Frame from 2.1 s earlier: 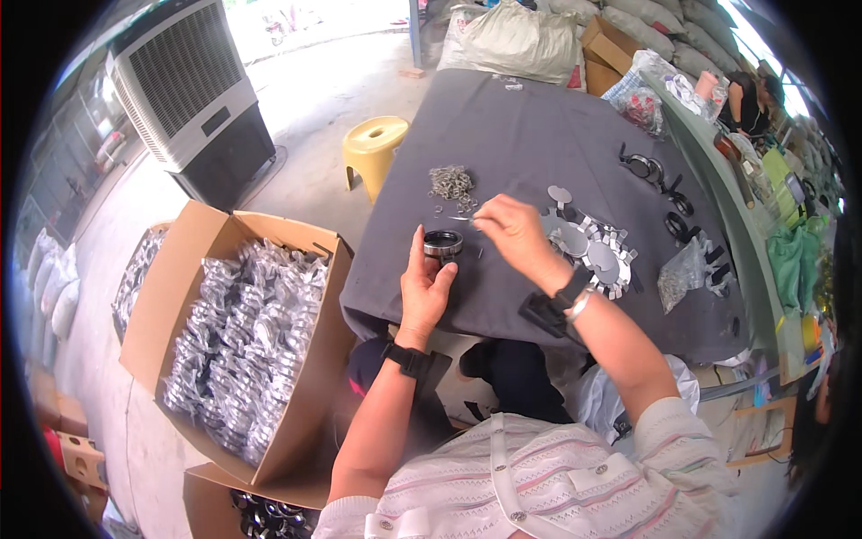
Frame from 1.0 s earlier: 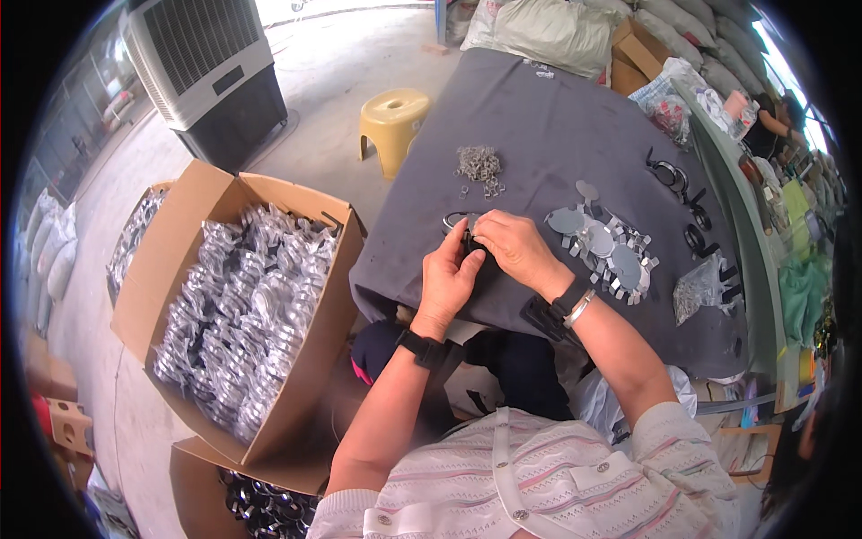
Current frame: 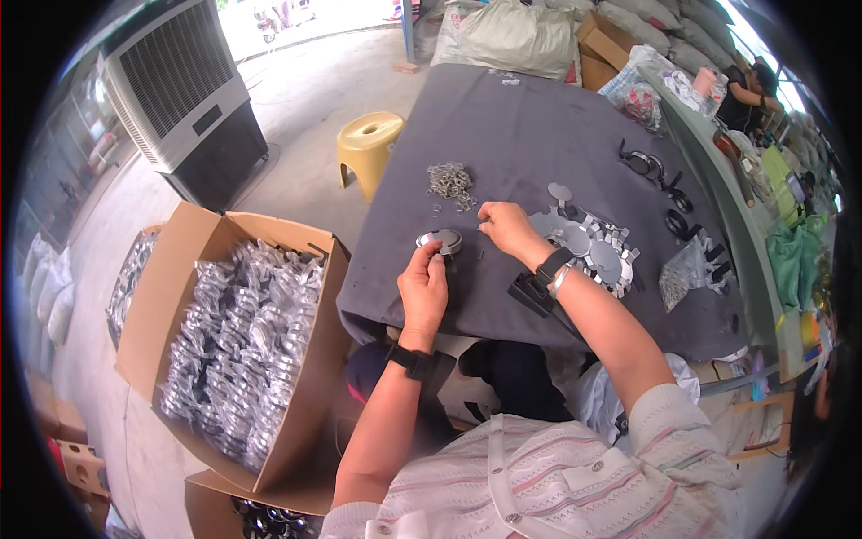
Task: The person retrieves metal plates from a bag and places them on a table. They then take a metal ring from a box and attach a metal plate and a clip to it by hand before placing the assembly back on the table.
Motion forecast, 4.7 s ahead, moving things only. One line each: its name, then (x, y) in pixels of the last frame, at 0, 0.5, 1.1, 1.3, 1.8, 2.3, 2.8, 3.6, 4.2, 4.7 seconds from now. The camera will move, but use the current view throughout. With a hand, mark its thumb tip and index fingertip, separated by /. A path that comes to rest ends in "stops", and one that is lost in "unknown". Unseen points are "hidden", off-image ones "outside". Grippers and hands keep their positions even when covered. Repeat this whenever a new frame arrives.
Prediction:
small wire spring clip: (481, 224) (474, 240) (444, 252) (441, 252) hidden hidden hidden hidden hidden hidden
thin metal pin: hidden hidden hidden hidden hidden hidden (481, 253) (489, 246) (450, 254) (447, 249)
right hand: (481, 227)/(481, 217) (484, 235)/(488, 231) (456, 255)/(457, 249) (450, 256)/(453, 249) (546, 228)/(548, 227) (576, 251)/(575, 248) (492, 256)/(495, 256) (491, 247)/(491, 241) (464, 257)/(459, 258) (456, 249)/(454, 242)

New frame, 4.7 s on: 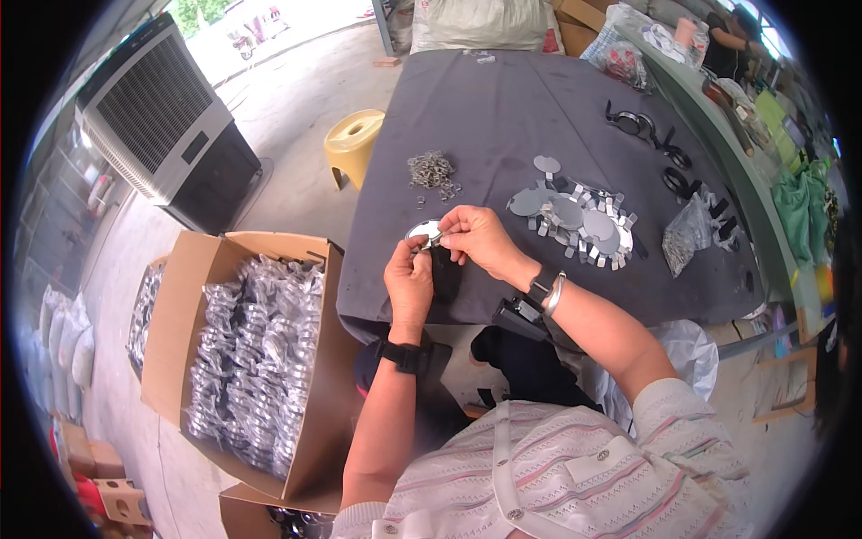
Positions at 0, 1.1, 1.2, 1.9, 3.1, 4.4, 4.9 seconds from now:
metal ring with black handle: (427, 237) (436, 244) (438, 244) (436, 240) (442, 248) (566, 128) (607, 97)
round metal plate with tab: (426, 230) (431, 235) (432, 236) (438, 234) (439, 241) (566, 125) (605, 95)
left hand: (423, 252)/(426, 241) (416, 251)/(422, 237) (417, 252)/(422, 238) (416, 252)/(410, 247) (431, 259)/(432, 262) (368, 276)/(361, 257) (278, 332)/(277, 322)
right hand: (443, 238)/(440, 232) (430, 254)/(435, 238) (432, 253)/(437, 238) (564, 186)/(552, 176) (450, 260)/(453, 245) (579, 109)/(579, 112) (541, 171)/(537, 166)

